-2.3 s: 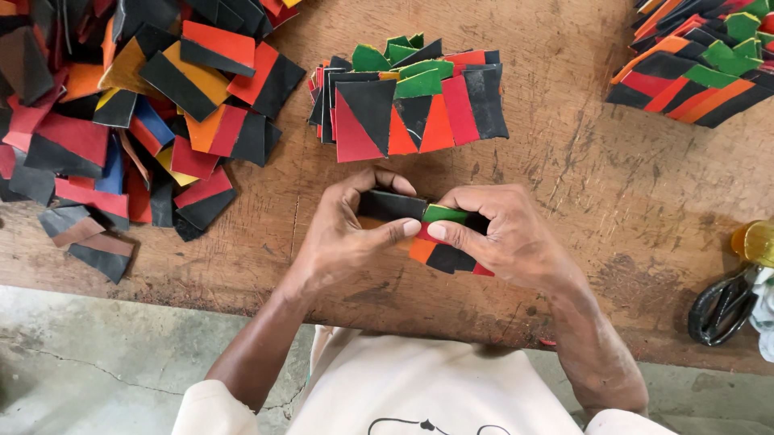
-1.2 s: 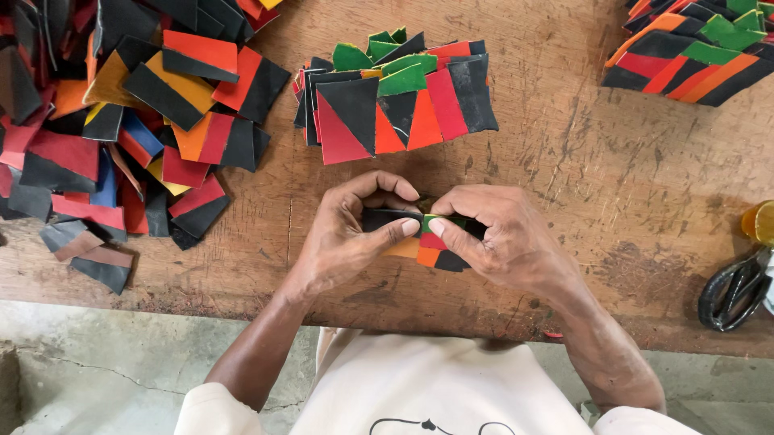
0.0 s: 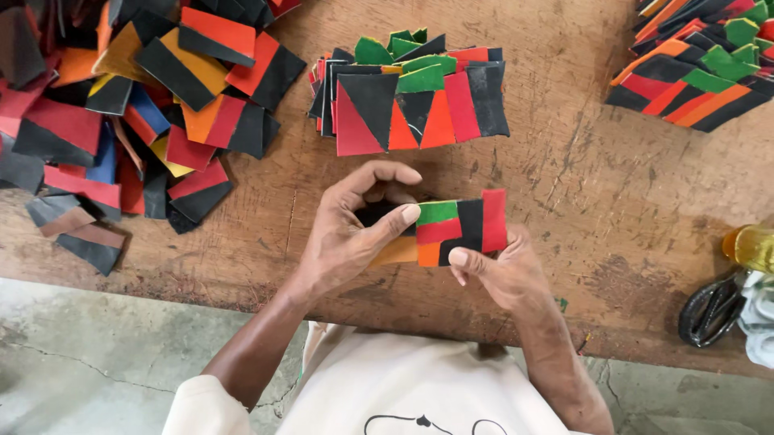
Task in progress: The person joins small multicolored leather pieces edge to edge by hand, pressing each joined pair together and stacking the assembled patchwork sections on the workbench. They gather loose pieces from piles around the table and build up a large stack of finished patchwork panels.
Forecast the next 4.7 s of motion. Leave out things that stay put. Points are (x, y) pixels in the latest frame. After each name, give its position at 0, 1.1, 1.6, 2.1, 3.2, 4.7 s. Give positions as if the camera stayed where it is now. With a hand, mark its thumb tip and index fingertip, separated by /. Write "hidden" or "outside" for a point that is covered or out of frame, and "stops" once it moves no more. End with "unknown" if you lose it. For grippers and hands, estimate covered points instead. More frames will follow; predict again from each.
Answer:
black, tan, green and red patchwork strip: (433, 231) (452, 204) (451, 215) (432, 215) (407, 129) (550, 174)
short stack of patchwork leather panels: (411, 97) (411, 97) (411, 97) (411, 97) (408, 85) (569, 127)
left hand: (412, 214)/(410, 184) (425, 222)/(419, 196) (423, 229)/(431, 216) (408, 210)/(403, 178) (383, 133)/(319, 44) (520, 170)/(519, 62)
right hand: (456, 256)/(454, 249) (444, 229)/(448, 215) (443, 240)/(441, 227) (495, 214)/(508, 181) (437, 147)/(464, 66) (556, 194)/(644, 91)

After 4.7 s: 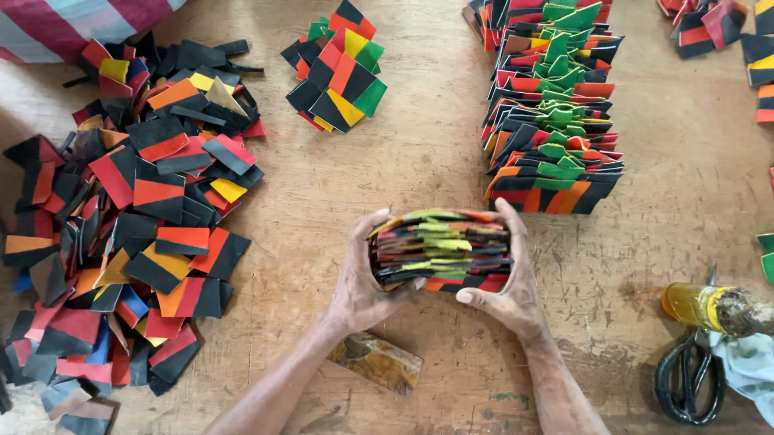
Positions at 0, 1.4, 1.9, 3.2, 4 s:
black, tan, green and red patchwork strip: (445, 284) (435, 282) (457, 282) (557, 244) hidden
short stack of patchwork leather panels: (440, 248) (433, 251) (458, 252) (567, 204) (557, 197)
left hand: (426, 284)/(387, 212) (418, 284)/(380, 216) (434, 279)/(406, 213) (525, 230)/(551, 184) (538, 248)/(565, 199)
right hand: (453, 301)/(500, 205) (443, 292)/(477, 217) (471, 287)/(497, 221) (570, 241)/(633, 194) (539, 235)/(575, 189)

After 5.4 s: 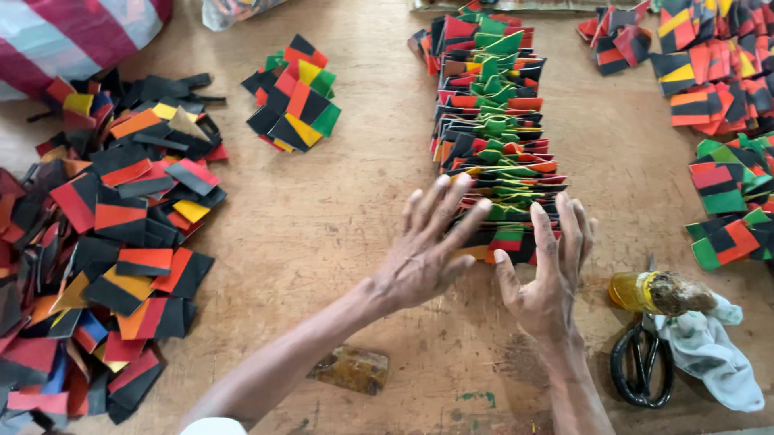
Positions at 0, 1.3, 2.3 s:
small pile of multicolored leather patches: (293, 95) (283, 65) (293, 50)
left hand: (470, 260)/(480, 203) (299, 166)/(282, 136) (398, 265)/(416, 226)
right hand: (496, 253)/(533, 207) (256, 136)/(226, 94) (402, 256)/(402, 228)

